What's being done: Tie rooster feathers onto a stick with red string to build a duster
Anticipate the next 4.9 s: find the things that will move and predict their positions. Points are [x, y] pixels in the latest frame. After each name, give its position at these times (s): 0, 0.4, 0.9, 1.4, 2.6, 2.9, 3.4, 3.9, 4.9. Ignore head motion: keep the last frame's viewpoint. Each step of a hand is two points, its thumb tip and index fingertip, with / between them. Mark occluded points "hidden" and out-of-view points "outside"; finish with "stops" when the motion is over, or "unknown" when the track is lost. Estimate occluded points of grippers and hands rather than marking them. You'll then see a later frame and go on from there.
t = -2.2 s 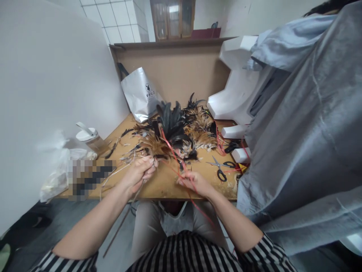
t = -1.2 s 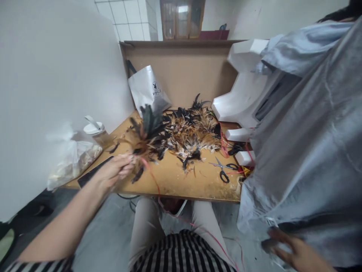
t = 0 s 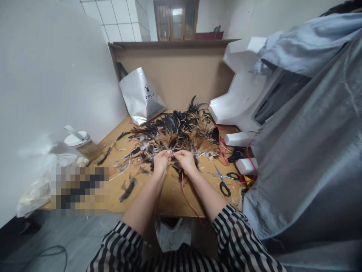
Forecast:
feather duster on a stick: [169, 142] [178, 141] [177, 141] [175, 141] [167, 141] [166, 141] [168, 143] [170, 144] [172, 143]
red string: [183, 187] [184, 187] [186, 186] [189, 185] [200, 181] [185, 188] stops
small brown feather tuft: hidden hidden hidden hidden hidden [191, 147] [188, 144] [175, 148] hidden
right hand: [174, 153]/[174, 155] [176, 150]/[179, 155] [179, 151]/[182, 154] [177, 153]/[179, 157] [186, 154]/[185, 158] [188, 152]/[191, 154] [187, 146]/[192, 150] [172, 151]/[176, 155] [171, 154]/[175, 157]

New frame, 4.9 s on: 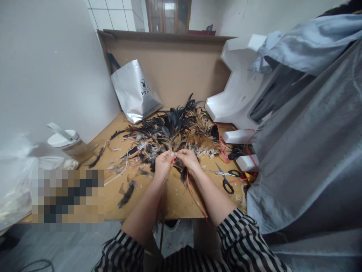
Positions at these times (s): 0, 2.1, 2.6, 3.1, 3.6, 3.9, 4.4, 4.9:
feather duster on a stick: [174, 142] [176, 141] [177, 141] [175, 141] [174, 142] [173, 143] [166, 143] [168, 143]
red string: [188, 186] [191, 189] [192, 188] [193, 189] [192, 189] [195, 197] [188, 190] [186, 188]
left hand: [176, 153]/[173, 151] [177, 156]/[177, 151] [180, 156]/[180, 155] [180, 157]/[180, 157] [176, 156]/[175, 157] [175, 156]/[175, 157] [167, 155]/[165, 154] [169, 156]/[167, 155]
right hand: [174, 153]/[177, 156] [176, 153]/[177, 159] [178, 152]/[180, 156] [177, 153]/[176, 157] [175, 153]/[176, 157] [174, 156]/[174, 153] [203, 148]/[203, 152] [204, 146]/[203, 147]

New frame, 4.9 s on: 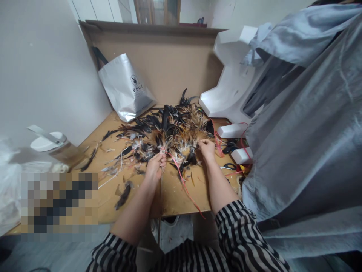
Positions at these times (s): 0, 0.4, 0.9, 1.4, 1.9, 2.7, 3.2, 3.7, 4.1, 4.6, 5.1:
feather duster on a stick: [163, 141] [163, 140] [161, 142] [161, 147] [162, 146] [166, 144] [167, 144] [164, 143] [169, 142] stops
golden-brown feather tuft: [197, 139] [194, 137] [175, 144] [165, 147] hidden hidden hidden hidden hidden hidden hidden
left hand: [165, 153]/[163, 153] [164, 154]/[163, 153] [166, 152]/[166, 153] [167, 157]/[166, 156] [169, 157]/[167, 160] [167, 152]/[169, 156] [172, 155]/[171, 158] [167, 153]/[168, 157] [168, 154]/[170, 157] [169, 160]/[168, 152] [173, 153]/[173, 157]
right hand: [200, 142]/[199, 143] [195, 140]/[199, 140] [176, 149]/[179, 144] [166, 154]/[170, 149] [163, 159]/[166, 157] [171, 153]/[171, 153] [170, 153]/[171, 153] [168, 154]/[171, 156] [169, 156]/[170, 158] [169, 155]/[173, 160] [172, 154]/[171, 156]

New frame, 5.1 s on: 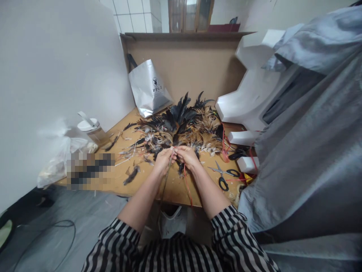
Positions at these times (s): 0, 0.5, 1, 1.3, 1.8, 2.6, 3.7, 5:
red string: [185, 180] [189, 180] [196, 172] [184, 177] [183, 176] [183, 177] [183, 178] [189, 179]
brown feather tuft: hidden hidden hidden [208, 137] [208, 137] [190, 138] [178, 140] hidden
left hand: [175, 147]/[176, 151] [174, 149]/[173, 155] [173, 149]/[171, 154] [171, 146]/[170, 145] [170, 147]/[169, 146] [172, 147]/[171, 148] [174, 148]/[175, 150] [171, 146]/[171, 151]
right hand: [175, 149]/[175, 151] [173, 152]/[176, 155] [188, 143]/[187, 149] [207, 143]/[207, 145] [206, 144]/[206, 145] [193, 142]/[196, 143] [178, 147]/[177, 148] [173, 149]/[175, 153]

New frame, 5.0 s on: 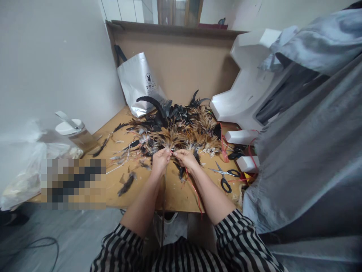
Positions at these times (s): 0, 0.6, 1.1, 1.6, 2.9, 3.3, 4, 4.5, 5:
feather duster on a stick: [170, 141] [172, 139] [173, 138] [178, 138] [173, 140] [176, 138] [171, 137] [169, 137] [173, 138]
red string: [192, 184] [191, 189] [190, 189] [189, 187] [192, 186] [192, 185] [186, 181] stops
golden-brown feather tuft: hidden hidden hidden hidden hidden hidden [210, 141] [212, 140] [183, 141]
left hand: [171, 149]/[171, 154] [174, 150]/[173, 155] [173, 153]/[175, 149] [178, 156]/[180, 147] [176, 152]/[176, 156] [178, 151]/[177, 156] [173, 149]/[171, 150] [170, 148]/[170, 149] [175, 150]/[174, 151]
right hand: [174, 153]/[175, 156] [174, 153]/[173, 155] [174, 152]/[172, 154] [177, 151]/[177, 152] [175, 154]/[177, 156] [177, 152]/[179, 155] [207, 147]/[209, 149] [212, 144]/[212, 148] [181, 149]/[186, 153]

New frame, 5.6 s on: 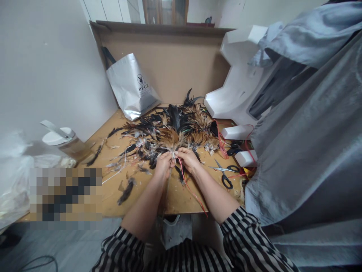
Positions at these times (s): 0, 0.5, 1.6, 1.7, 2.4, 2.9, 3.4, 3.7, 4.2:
feather duster on a stick: [173, 141] [175, 140] [171, 150] [174, 155] [177, 207] [160, 162] [173, 160] [172, 162] [175, 158]
red string: [186, 183] [187, 182] [194, 195] [201, 197] [188, 199] [178, 201] [174, 181] [173, 187] [173, 180]
left hand: [175, 152]/[175, 153] [178, 153]/[176, 154] [163, 166]/[164, 170] [164, 171]/[164, 173] [141, 223]/[148, 209] [155, 182]/[155, 184] [172, 178]/[170, 178] [171, 179]/[169, 178] [172, 182]/[171, 171]
right hand: [174, 152]/[178, 154] [175, 153]/[179, 153] [171, 166]/[168, 169] [173, 168]/[173, 173] unknown

